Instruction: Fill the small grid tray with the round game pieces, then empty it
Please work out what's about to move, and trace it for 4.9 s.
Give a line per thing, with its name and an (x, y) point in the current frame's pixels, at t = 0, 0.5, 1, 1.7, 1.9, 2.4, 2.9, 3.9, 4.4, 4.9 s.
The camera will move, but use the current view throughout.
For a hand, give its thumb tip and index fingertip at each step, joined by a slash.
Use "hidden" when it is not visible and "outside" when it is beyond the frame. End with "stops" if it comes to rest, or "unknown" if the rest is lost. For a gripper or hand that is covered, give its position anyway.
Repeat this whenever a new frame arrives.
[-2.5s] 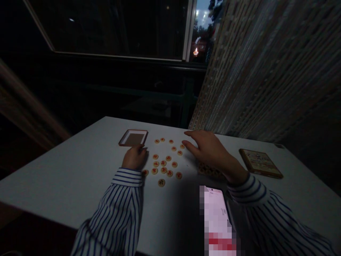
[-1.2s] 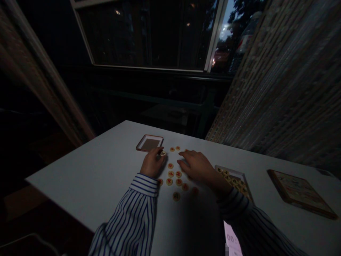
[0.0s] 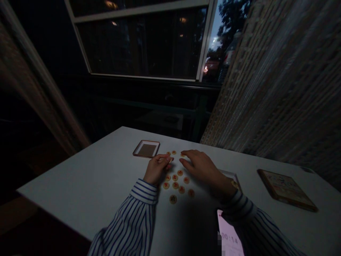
round wooden game piece with dark character: (170, 159) (179, 161) (193, 165) (215, 166) (216, 167) (214, 170) (216, 173) (231, 168) (231, 171) (229, 175)
left hand: (171, 158)/(169, 157) (178, 160)/(178, 157) (194, 166)/(192, 161) (217, 167)/(213, 161) (218, 169)/(214, 160) (213, 171)/(211, 165) (215, 173)/(214, 170) (214, 181)/(215, 177) stops
right hand: (182, 160)/(181, 153) (195, 165)/(193, 158) (213, 167)/(209, 159) (230, 169)/(225, 159) (231, 171)/(225, 162) (219, 175)/(212, 168) (219, 178)/(214, 170) (234, 172)/(229, 163) (231, 174)/(229, 170) (231, 176)/(230, 176)

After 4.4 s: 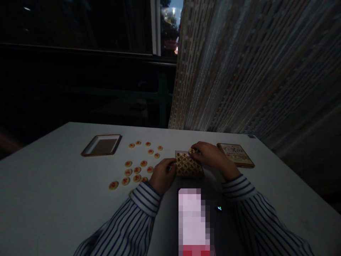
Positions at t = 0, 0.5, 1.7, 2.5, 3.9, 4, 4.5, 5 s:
right hand: (192, 154)/(192, 149) (193, 155)/(193, 154) (192, 156)/(193, 156) stops

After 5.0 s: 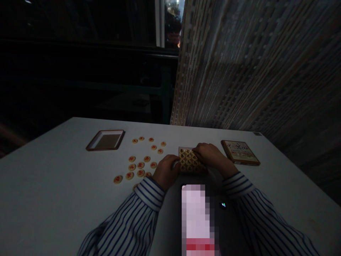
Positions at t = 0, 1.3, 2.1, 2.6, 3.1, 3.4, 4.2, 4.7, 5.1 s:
round wooden game piece with dark character: (135, 188) hidden hidden (136, 189) (137, 188) (135, 188) (131, 183) (139, 151) (155, 143)
left hand: (179, 163)/(182, 160) (172, 155)/(174, 150) (137, 163)/(137, 157) (138, 193)/(136, 183) (137, 193)/(138, 183) (136, 192)/(138, 182) (133, 187)/(133, 177) (147, 155)/(143, 146) (160, 143)/(155, 136)
right hand: (195, 153)/(196, 154) (204, 149)/(199, 146) (197, 170)/(197, 173) (173, 174)/(172, 172) (150, 189)/(151, 189) (150, 189)/(151, 189) (151, 187)/(152, 186) (159, 174)/(159, 175) (171, 158)/(170, 159)

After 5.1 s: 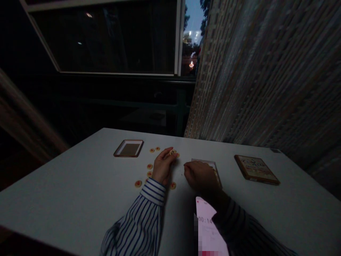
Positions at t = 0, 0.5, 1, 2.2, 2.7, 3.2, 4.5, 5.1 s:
round wooden game piece with dark character: (173, 153) (187, 164) (193, 167) (196, 167) (197, 164) (213, 158) (214, 165) (214, 165)
left hand: (177, 153)/(172, 147) (192, 166)/(188, 160) (193, 166)/(192, 164) (194, 166)/(194, 164) (194, 165)/(195, 165) (197, 175)/(198, 171) stops
right hand: (187, 168)/(185, 169) (202, 162)/(200, 162) (200, 168)/(197, 170) (196, 172)/(194, 165) (200, 170)/(198, 162) (216, 161)/(213, 156) (215, 167)/(213, 163) (215, 166)/(214, 163)

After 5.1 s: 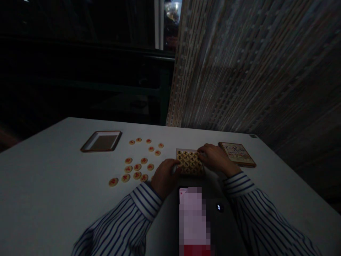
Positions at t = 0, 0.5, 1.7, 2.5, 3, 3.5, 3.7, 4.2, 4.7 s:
left hand: (179, 168)/(180, 163) (179, 168)/(180, 163) (180, 169)/(180, 164) (180, 169)/(180, 164) (180, 168)/(181, 164) (190, 167)/(194, 162) (194, 167)/(197, 164) (196, 168)/(198, 166) (197, 168)/(198, 166)
right hand: (200, 154)/(199, 152) (199, 153)/(198, 154) (198, 154)/(199, 156) (198, 153)/(199, 156) (206, 157)/(202, 156) (209, 174)/(202, 166) (209, 175)/(202, 167) (207, 174)/(201, 166) (207, 174)/(200, 166)

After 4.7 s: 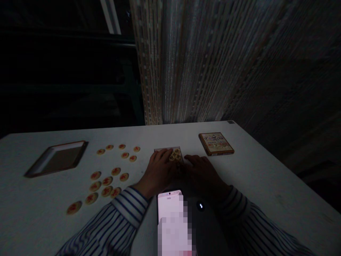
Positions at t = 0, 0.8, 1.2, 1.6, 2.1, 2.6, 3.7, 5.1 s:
left hand: (176, 167)/(178, 165) (175, 168)/(179, 163) (174, 166)/(178, 161) (174, 166)/(177, 159) (172, 160)/(175, 154) (173, 155)/(175, 150) (174, 155)/(176, 150) (154, 182)/(154, 171)
right hand: (187, 171)/(180, 163) (186, 170)/(180, 163) (187, 171)/(181, 164) (187, 171)/(180, 164) (188, 168)/(181, 160) (183, 162)/(179, 152) (181, 162)/(178, 152) (186, 167)/(181, 161)

